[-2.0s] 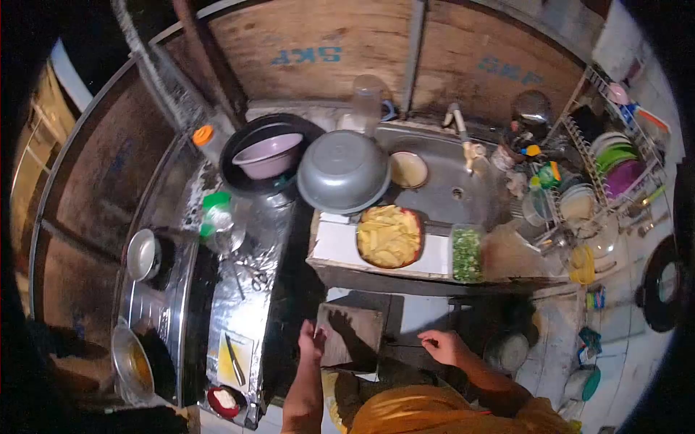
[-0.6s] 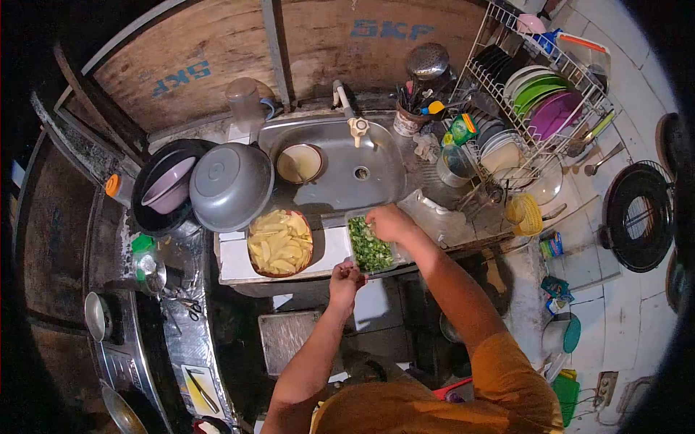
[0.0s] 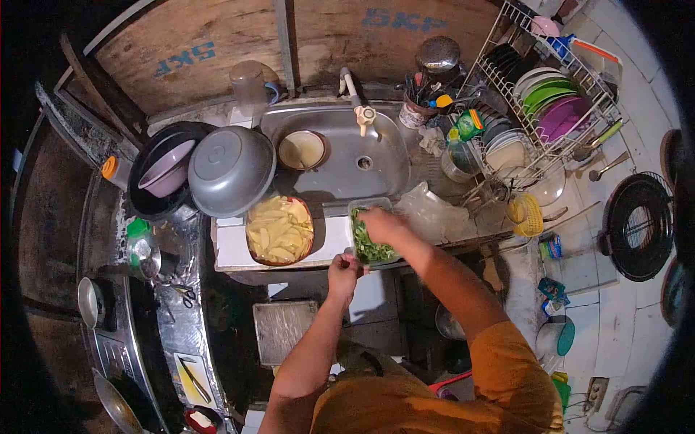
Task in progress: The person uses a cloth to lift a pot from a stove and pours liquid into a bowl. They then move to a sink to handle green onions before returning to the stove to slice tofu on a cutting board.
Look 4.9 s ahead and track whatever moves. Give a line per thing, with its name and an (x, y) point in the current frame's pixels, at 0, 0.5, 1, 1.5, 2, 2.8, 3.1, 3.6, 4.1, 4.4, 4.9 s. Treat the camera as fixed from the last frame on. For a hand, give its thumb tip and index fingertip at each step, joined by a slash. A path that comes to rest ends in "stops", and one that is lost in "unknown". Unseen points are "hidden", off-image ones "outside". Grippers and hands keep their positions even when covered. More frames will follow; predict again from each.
left hand: (355, 257)/(354, 258) (355, 259)/(353, 258) (355, 260)/(353, 258) (355, 260)/(353, 258) (350, 260)/(347, 259) (354, 263)/(350, 262) (354, 262)/(349, 261) (345, 258)/(351, 256) (284, 300)/(291, 300) (215, 324)/(218, 318) (297, 302)/(306, 296)
right hand: (372, 234)/(361, 216) (371, 219)/(365, 211) (387, 233)/(383, 232) (383, 236)/(384, 232) (382, 231)/(383, 229) (373, 251)/(370, 248) (369, 250)/(369, 248) (371, 251)/(368, 247) (388, 244)/(384, 244) (382, 250)/(381, 247) (379, 242)/(379, 240)

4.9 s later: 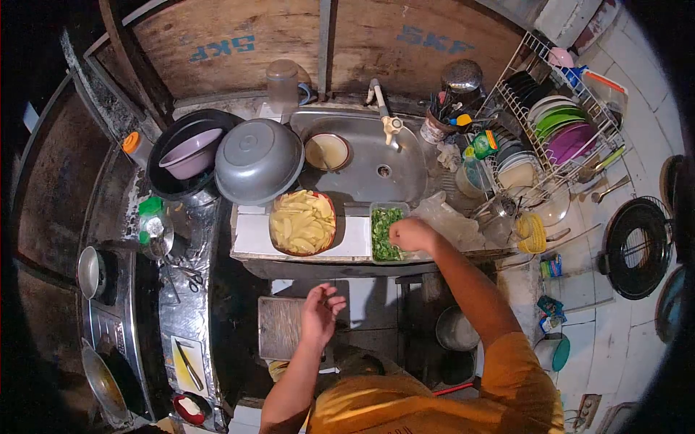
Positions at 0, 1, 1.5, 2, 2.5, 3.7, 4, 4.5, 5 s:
left hand: (316, 290)/(325, 286) (237, 313)/(244, 310) (268, 323)/(274, 319) (319, 303)/(331, 298) (343, 288)/(355, 284) (244, 311)/(250, 305) (266, 315)/(283, 299) (303, 310)/(310, 304) (335, 299)/(343, 294)
right hand: (397, 242)/(397, 240) (415, 263)/(413, 260) (408, 255)/(408, 252) (403, 252)/(404, 252) (396, 260)/(396, 258) (352, 315)/(348, 304) (307, 315)/(303, 308) (406, 252)/(407, 251) (404, 241)/(405, 238)

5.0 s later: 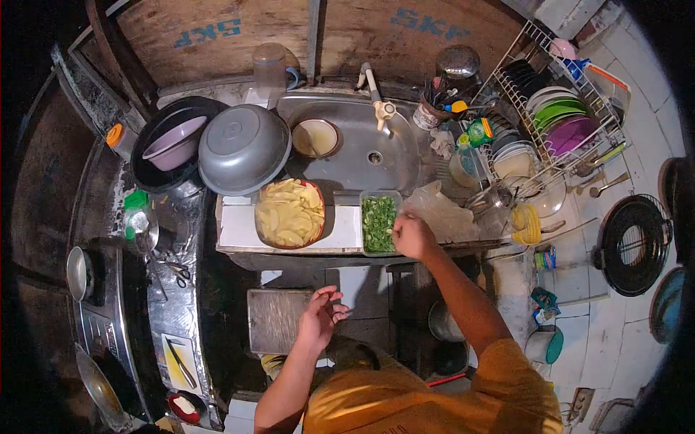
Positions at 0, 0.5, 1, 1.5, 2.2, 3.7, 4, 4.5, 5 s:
left hand: (325, 296)/(333, 290) (331, 296)/(340, 291) (321, 296)/(337, 293) (318, 297)/(336, 294) (320, 296)/(338, 294) (311, 300)/(329, 297) (314, 296)/(331, 294) (304, 302)/(315, 298) (229, 338)/(234, 333)
right hand: (397, 232)/(398, 229) (394, 232)/(395, 234) (350, 295)/(345, 291) (392, 230)/(393, 227) (399, 225)/(403, 220) (382, 211)/(381, 208) (388, 208)/(389, 206) (321, 315)/(311, 311) (332, 338)/(331, 334)

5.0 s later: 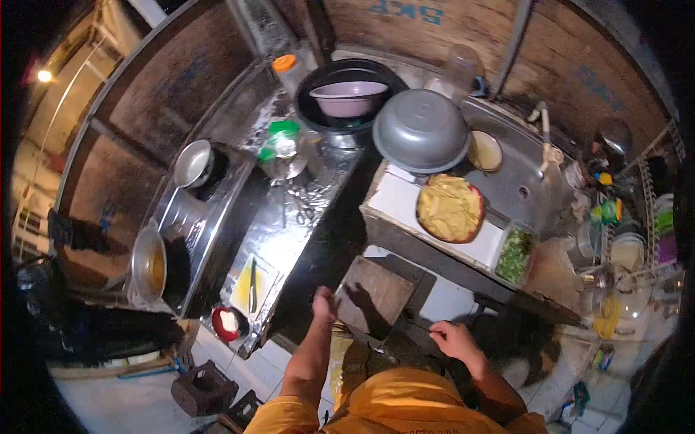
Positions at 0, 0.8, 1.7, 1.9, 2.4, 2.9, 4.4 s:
wooden stool: (371, 296) (371, 296) (361, 310) (357, 324) (350, 327) (326, 319) (326, 319)
steel kitchen knife: (253, 285) (253, 285) (253, 285) (253, 285) (253, 285) (253, 285) (272, 287)
left hand: (323, 289)/(329, 286) (321, 332)/(325, 327) (341, 322)/(347, 331) (338, 336)/(342, 342) (320, 328)/(319, 329) (280, 318)/(283, 317) (232, 320)/(222, 321)
right hand: (432, 333)/(433, 329) (400, 307)/(400, 304) (382, 287)/(384, 278) (389, 311)/(389, 302) (373, 313)/(372, 306) (253, 305)/(251, 301) (279, 306)/(276, 304)

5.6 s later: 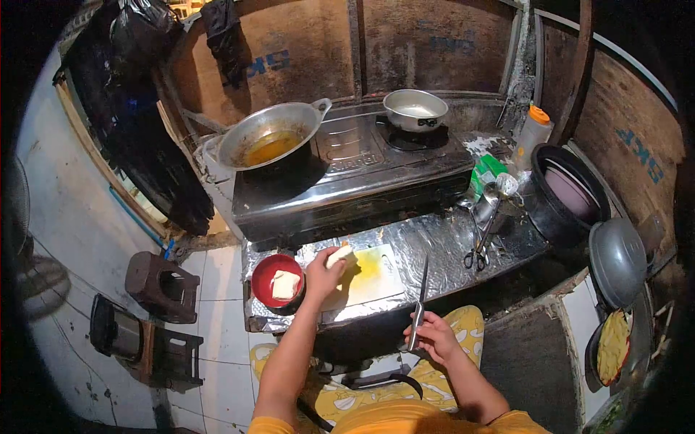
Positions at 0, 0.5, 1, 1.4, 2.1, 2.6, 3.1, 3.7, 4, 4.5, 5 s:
steel kitchen knife: (420, 303) (383, 289) (368, 287) (368, 288) (367, 289) (367, 289) (367, 289) (367, 289) (369, 288) (375, 286) (363, 292)
white tofu block: (339, 256) (356, 281) (356, 281) (358, 280) (357, 281) hidden hidden (356, 280) stops
left hand: (344, 262)/(338, 252) (353, 295)/(350, 278) (353, 282)/(351, 269) stops
right hand: (417, 328)/(412, 316) (394, 320)/(397, 301) (377, 320)/(378, 297) (377, 319)/(377, 297) (376, 320)/(376, 297) (375, 319)/(375, 296) (375, 319)/(375, 297) (376, 320)/(376, 298) (378, 315)/(379, 294) (383, 309)/(384, 289) (369, 323)/(370, 300)

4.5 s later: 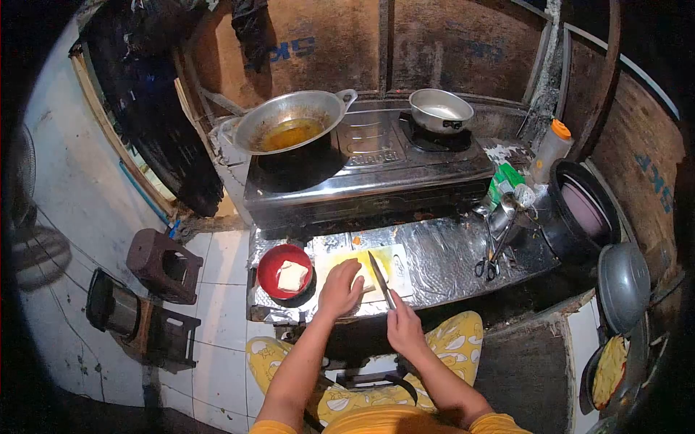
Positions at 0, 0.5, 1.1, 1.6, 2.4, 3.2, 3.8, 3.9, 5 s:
steel kitchen knife: (384, 285) (372, 291) (372, 290) (371, 291) (377, 289) (367, 294) stops
white tofu block: (366, 279) (362, 280) (363, 279) (363, 278) (362, 279) (358, 281) (357, 281) stops
right hand: (392, 311)/(394, 291) (375, 324)/(379, 300) (375, 324)/(379, 300) (375, 325)/(378, 302) (384, 315)/(389, 295) (370, 326)/(376, 302) stops

